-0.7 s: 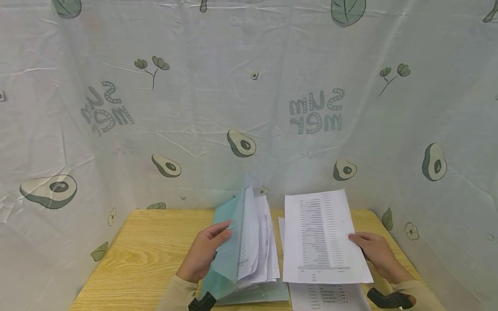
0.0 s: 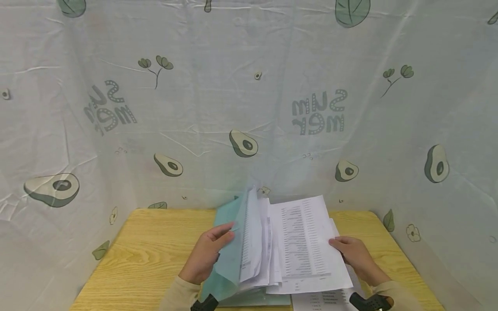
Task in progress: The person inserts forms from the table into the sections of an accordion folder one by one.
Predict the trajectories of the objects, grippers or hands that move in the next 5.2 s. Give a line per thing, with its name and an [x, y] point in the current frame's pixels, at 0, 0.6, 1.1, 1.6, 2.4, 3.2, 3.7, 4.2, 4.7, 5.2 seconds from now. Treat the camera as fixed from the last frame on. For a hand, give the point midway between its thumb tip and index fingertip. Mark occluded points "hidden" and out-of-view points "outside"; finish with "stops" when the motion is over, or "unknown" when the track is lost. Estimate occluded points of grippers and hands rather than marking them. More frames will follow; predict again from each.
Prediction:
white printed form: [303, 244] [285, 246] [277, 246] [278, 249] [278, 252] hidden hidden hidden hidden hidden
white printed form: [327, 298] [327, 298] [327, 298] [327, 298] [327, 298] [327, 298] [327, 298] [327, 298] [327, 298] [322, 259]
right hand: [334, 240] [312, 240] [297, 240] [287, 243] [285, 241] [342, 245] [359, 255] [353, 262] stops

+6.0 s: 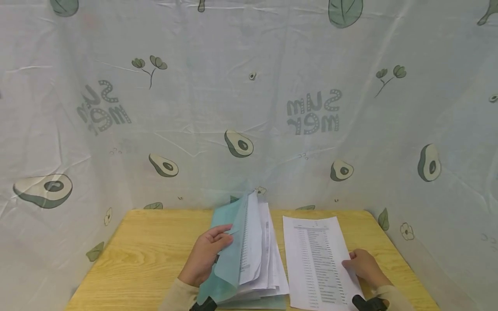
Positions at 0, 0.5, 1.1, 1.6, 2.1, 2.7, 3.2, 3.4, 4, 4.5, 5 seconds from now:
white printed form: [320, 261] [322, 257] [325, 249] [324, 248] [315, 249] [306, 251] [310, 247] [307, 248] [298, 252] [291, 250] [290, 253]
right hand: [351, 263] [352, 260] [357, 249] [355, 249] [346, 249] [339, 249] [340, 249] [338, 250] [330, 250] [323, 249] [321, 251]

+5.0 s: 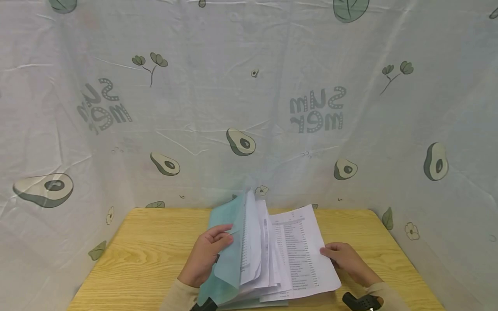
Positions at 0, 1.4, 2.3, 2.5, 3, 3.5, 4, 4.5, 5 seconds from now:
light blue accordion folder: [237, 256] [244, 258] [244, 259] [244, 259] [245, 259] [245, 260] [247, 259] [245, 261] hidden
white printed form: [293, 252] [287, 256] [286, 258] [285, 258] [282, 258] hidden hidden hidden hidden
left hand: [239, 231] [245, 233] [245, 234] [245, 234] [246, 234] [248, 236] [261, 242] [272, 249] unknown
right hand: [324, 251] [301, 252] [300, 255] [297, 255] [291, 253] [299, 254] [308, 258] [303, 254] unknown

